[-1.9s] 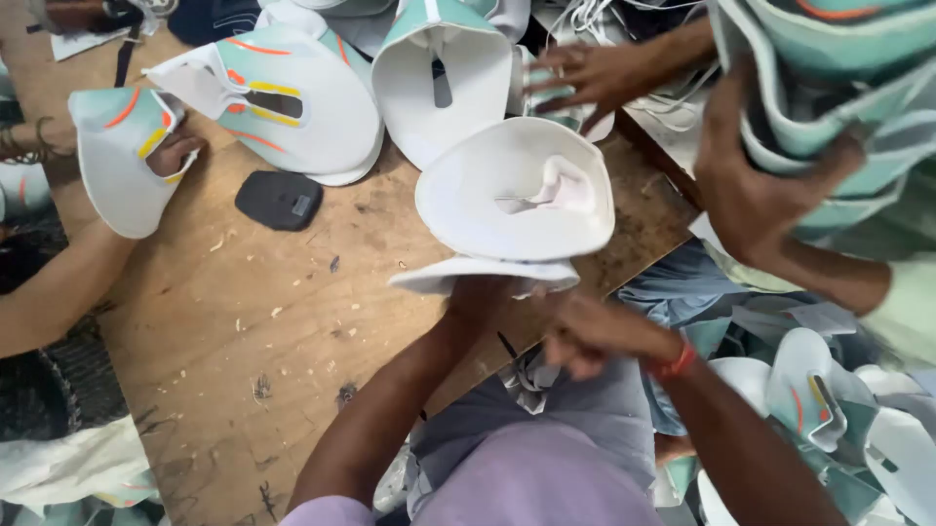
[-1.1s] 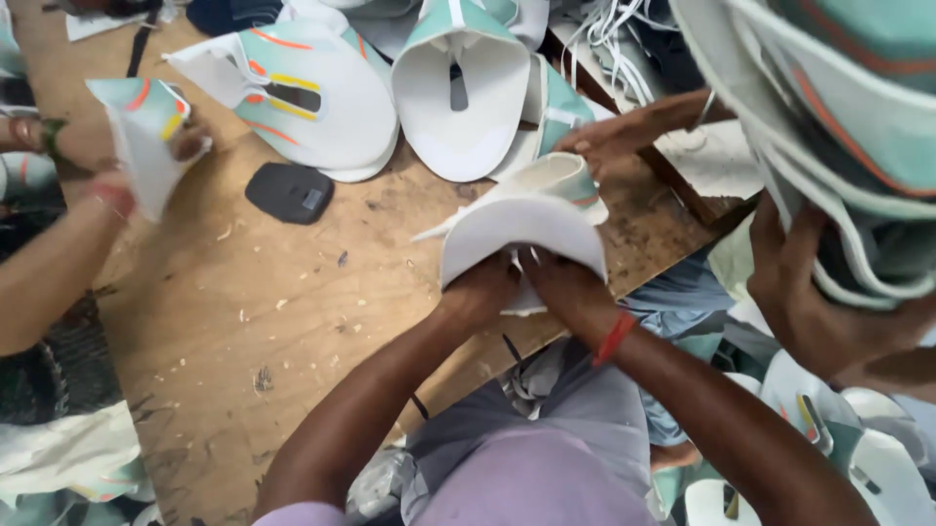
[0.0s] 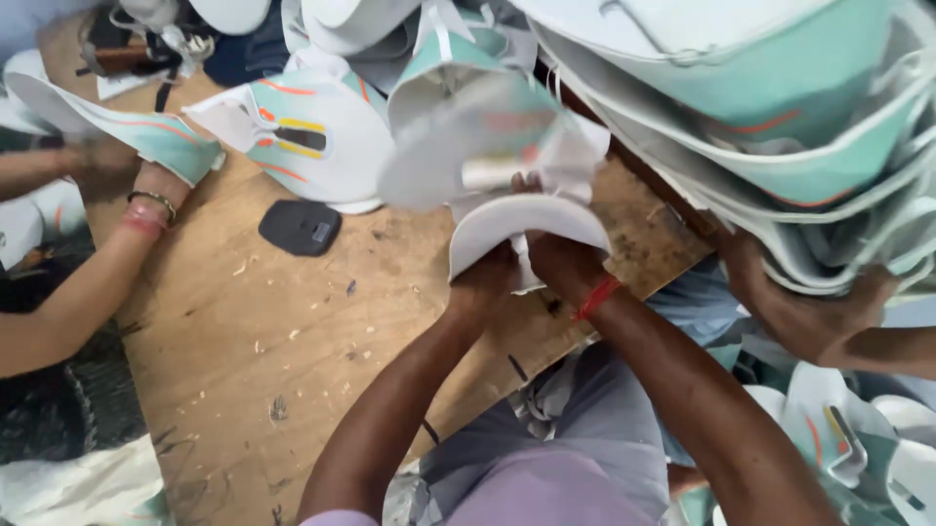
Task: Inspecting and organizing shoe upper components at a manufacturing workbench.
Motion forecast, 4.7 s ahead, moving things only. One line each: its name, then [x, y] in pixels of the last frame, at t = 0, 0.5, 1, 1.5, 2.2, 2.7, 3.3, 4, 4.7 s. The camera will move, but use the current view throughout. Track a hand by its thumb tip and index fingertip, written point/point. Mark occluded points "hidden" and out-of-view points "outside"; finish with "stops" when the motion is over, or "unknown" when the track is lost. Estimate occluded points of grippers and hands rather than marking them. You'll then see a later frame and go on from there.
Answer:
white and mint shoe upper with orange stripes: [528, 228] [547, 242] [556, 233] [568, 250] [537, 273] [576, 223] [563, 225] [558, 268] [568, 276]
left hand: [512, 259]/[513, 238] [523, 281]/[522, 274] [531, 267]/[530, 254] [522, 280]/[525, 263] [556, 310]/[548, 266] [553, 302]/[549, 265] [554, 301]/[545, 275] [553, 293]/[548, 273] [558, 305]/[561, 281]
right hand: [534, 238]/[528, 229] [557, 255]/[556, 250] [552, 283]/[561, 281] [568, 268]/[563, 255] [540, 279]/[547, 277] [553, 264]/[552, 253] [537, 275]/[539, 248] [555, 289]/[550, 277] [562, 298]/[562, 282]

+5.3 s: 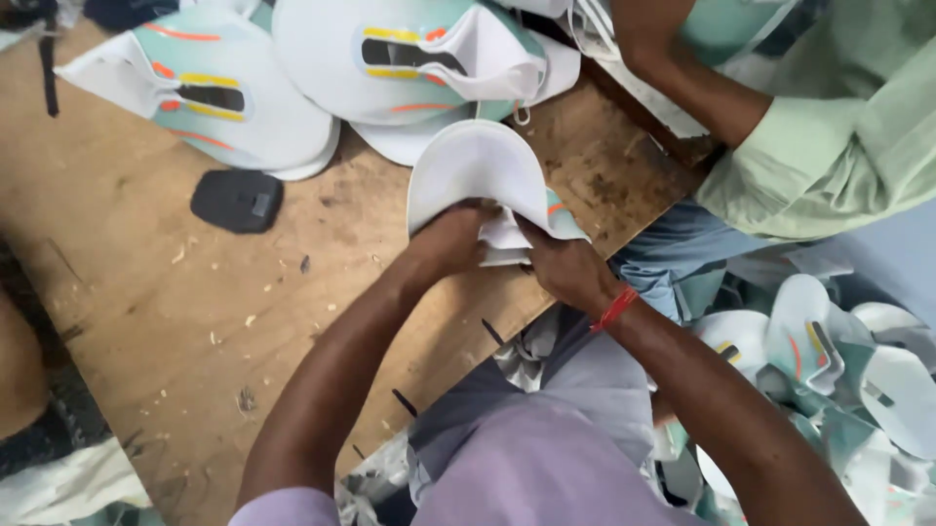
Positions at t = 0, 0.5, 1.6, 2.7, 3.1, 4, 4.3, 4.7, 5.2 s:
white and mint shoe upper with orange stripes: [486, 184] [509, 216] [534, 204] [524, 205] [496, 219] [526, 195] [524, 265] [520, 244] [553, 249]
left hand: [475, 245]/[498, 212] [504, 250]/[514, 231] [512, 230]/[511, 219] [503, 240]/[499, 225] [486, 233]/[486, 220] [488, 242]/[486, 238] [504, 262]/[514, 234] [517, 256]/[526, 239] [545, 268]/[556, 240]
right hand: [527, 251]/[510, 212] [533, 254]/[510, 222] [530, 264]/[528, 228] [520, 258]/[519, 228] [517, 265]/[511, 233] [516, 260]/[517, 231] [548, 253]/[524, 222] [513, 251]/[510, 231] [532, 258]/[516, 232]

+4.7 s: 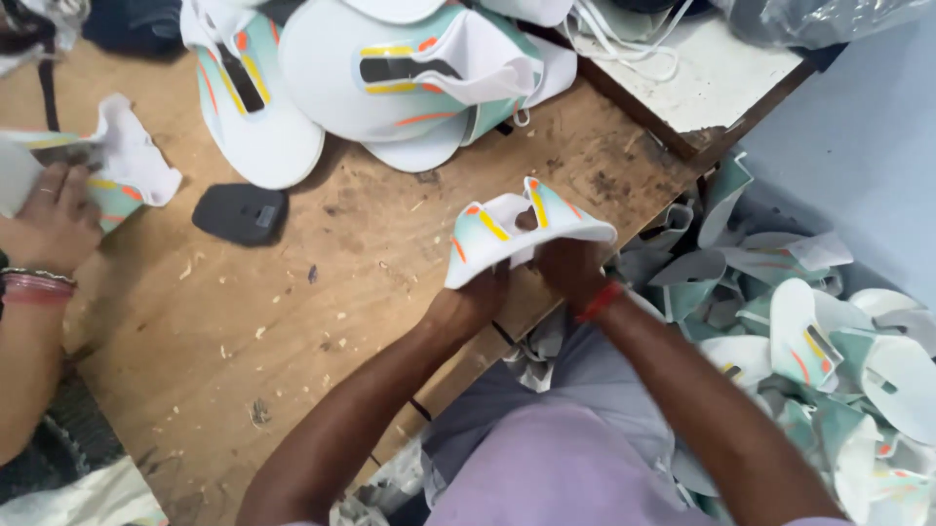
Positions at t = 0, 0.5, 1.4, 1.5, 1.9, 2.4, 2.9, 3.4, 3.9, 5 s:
white and mint shoe upper with orange stripes: [522, 234] [555, 237] [496, 233] [493, 227] [486, 227] [492, 231] [487, 232] [485, 246] [557, 240] [560, 225]
left hand: [519, 244]/[527, 227] [549, 257]/[558, 229] [509, 231]/[512, 196] [522, 239]/[520, 198] [517, 225]/[517, 198] [508, 215]/[513, 201] [504, 253]/[504, 217] [551, 303]/[549, 258] [531, 261]/[514, 207] [505, 239]/[515, 223]
right hand: [516, 242]/[511, 222] [535, 247]/[517, 222] [531, 243]/[518, 220] [532, 245]/[522, 219] [530, 235]/[522, 216] [535, 272]/[521, 237] [527, 266]/[518, 237] [541, 251]/[542, 221] [526, 334]/[514, 325] [538, 224]/[532, 210]

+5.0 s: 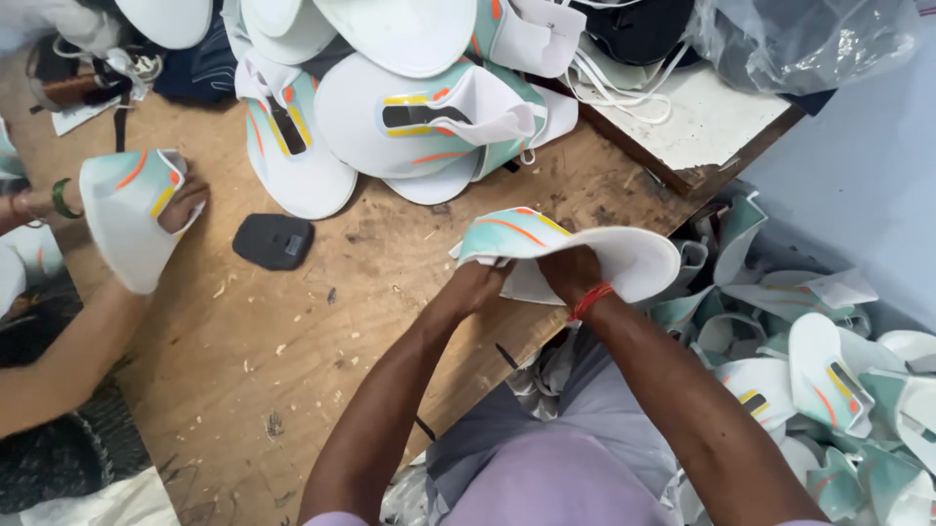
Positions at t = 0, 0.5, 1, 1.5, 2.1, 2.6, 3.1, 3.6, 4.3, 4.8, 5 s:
white and mint shoe upper with orange stripes: [563, 251] [570, 251] [558, 256] [539, 268] hidden hidden hidden hidden hidden hidden hidden
white and mint shoe upper with orange stripes: [524, 32] [524, 32] [524, 32] [524, 32] [524, 32] [524, 32] [524, 32] [524, 32] [559, 36] [567, 265] [545, 265]
left hand: [510, 264]/[520, 249] [534, 306]/[527, 259] [543, 330]/[537, 268] [537, 369]/[524, 351] [615, 287]/[613, 214] [592, 268]/[607, 229] [563, 222]/[571, 186] [477, 202]/[415, 158] [464, 183]/[432, 152] [534, 319]/[547, 271] [508, 282]/[516, 251]
right hand: [542, 251]/[537, 238] [552, 273]/[536, 250] [542, 283]/[527, 266] [509, 306]/[498, 289] [547, 352]/[546, 307] [616, 388]/[562, 291] [603, 357]/[559, 315] [546, 117]/[554, 116] outside [699, 173]/[640, 180] [652, 284]/[636, 245]

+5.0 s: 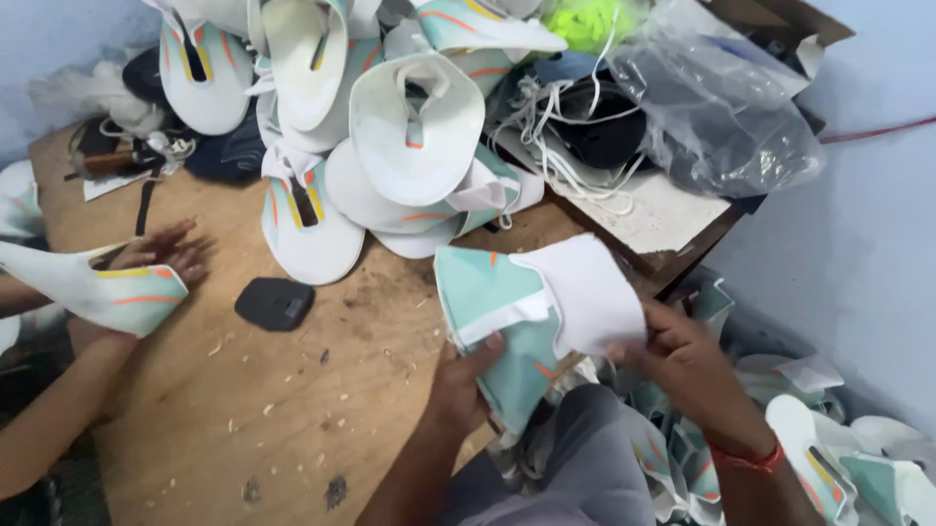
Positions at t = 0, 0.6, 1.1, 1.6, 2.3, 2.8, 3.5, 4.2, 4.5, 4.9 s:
white and mint shoe upper with orange stripes: [526, 321] [532, 319] [512, 333] [489, 311] [523, 293] [542, 304] [549, 306] [555, 269] [565, 267] [561, 297]
left hand: [495, 338]/[504, 312] [510, 377]/[522, 355] [506, 330]/[521, 334] [478, 346]/[477, 334] [500, 333]/[503, 303] [498, 338]/[502, 308] [509, 339]/[513, 312] [535, 353]/[525, 311] [541, 353]/[525, 311] [538, 342]/[527, 309]
right hand: [623, 343]/[609, 309] [607, 391]/[582, 328] [542, 363]/[544, 314] [604, 346]/[602, 333] [533, 312]/[532, 303] [532, 334]/[536, 313] [533, 324]/[543, 308] [524, 302]/[514, 298] [523, 308]/[522, 301] [528, 317]/[520, 305]

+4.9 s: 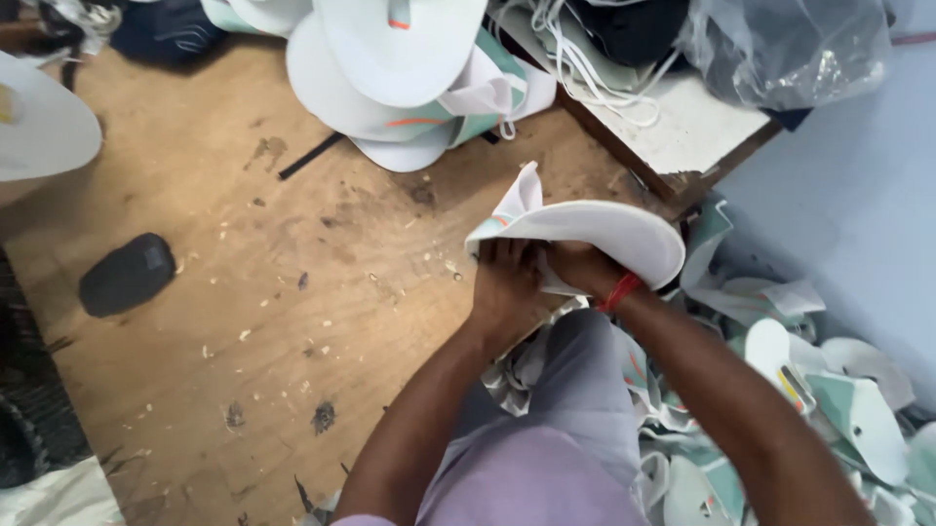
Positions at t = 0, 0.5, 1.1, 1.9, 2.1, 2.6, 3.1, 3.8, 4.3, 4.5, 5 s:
white and mint shoe upper with orange stripes: [573, 234] [544, 249] [526, 179] [536, 232] [536, 241] [530, 227] [533, 229] [542, 254] [541, 245] [557, 246] [490, 229]
left hand: [545, 281]/[536, 245] [540, 284]/[537, 264] [500, 207]/[502, 206] [501, 245]/[499, 220] [510, 235]/[505, 202] [530, 234]/[530, 218] [524, 237]/[525, 234] [547, 253]/[555, 237] [541, 273]/[557, 243] [547, 271]/[570, 245] [533, 247]/[551, 222]
right hand: [536, 254]/[527, 240] [540, 240]/[532, 229] [529, 274]/[529, 242] [545, 261]/[529, 232] [551, 270]/[539, 238] [544, 270]/[537, 238] [539, 276]/[533, 239] [542, 263]/[531, 235] [532, 253]/[529, 238] [563, 251]/[558, 225] [521, 270]/[521, 244]

